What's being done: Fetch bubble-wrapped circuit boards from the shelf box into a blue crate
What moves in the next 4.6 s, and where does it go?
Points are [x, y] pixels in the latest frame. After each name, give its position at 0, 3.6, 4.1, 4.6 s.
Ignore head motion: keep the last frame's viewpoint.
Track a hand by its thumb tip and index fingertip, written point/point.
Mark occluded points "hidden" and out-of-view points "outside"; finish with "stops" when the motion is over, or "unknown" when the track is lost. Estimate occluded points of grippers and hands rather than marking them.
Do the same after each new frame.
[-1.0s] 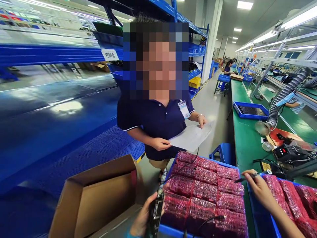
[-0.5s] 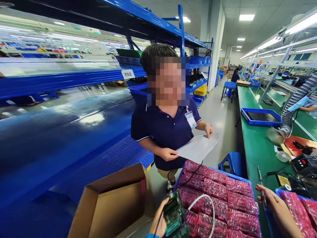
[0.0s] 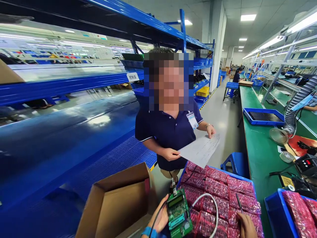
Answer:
dark pen: [240, 205] [240, 203] [280, 158] [280, 158]
right hand: [239, 222]/[235, 216] [252, 216]/[249, 203] [303, 168]/[308, 166] unknown

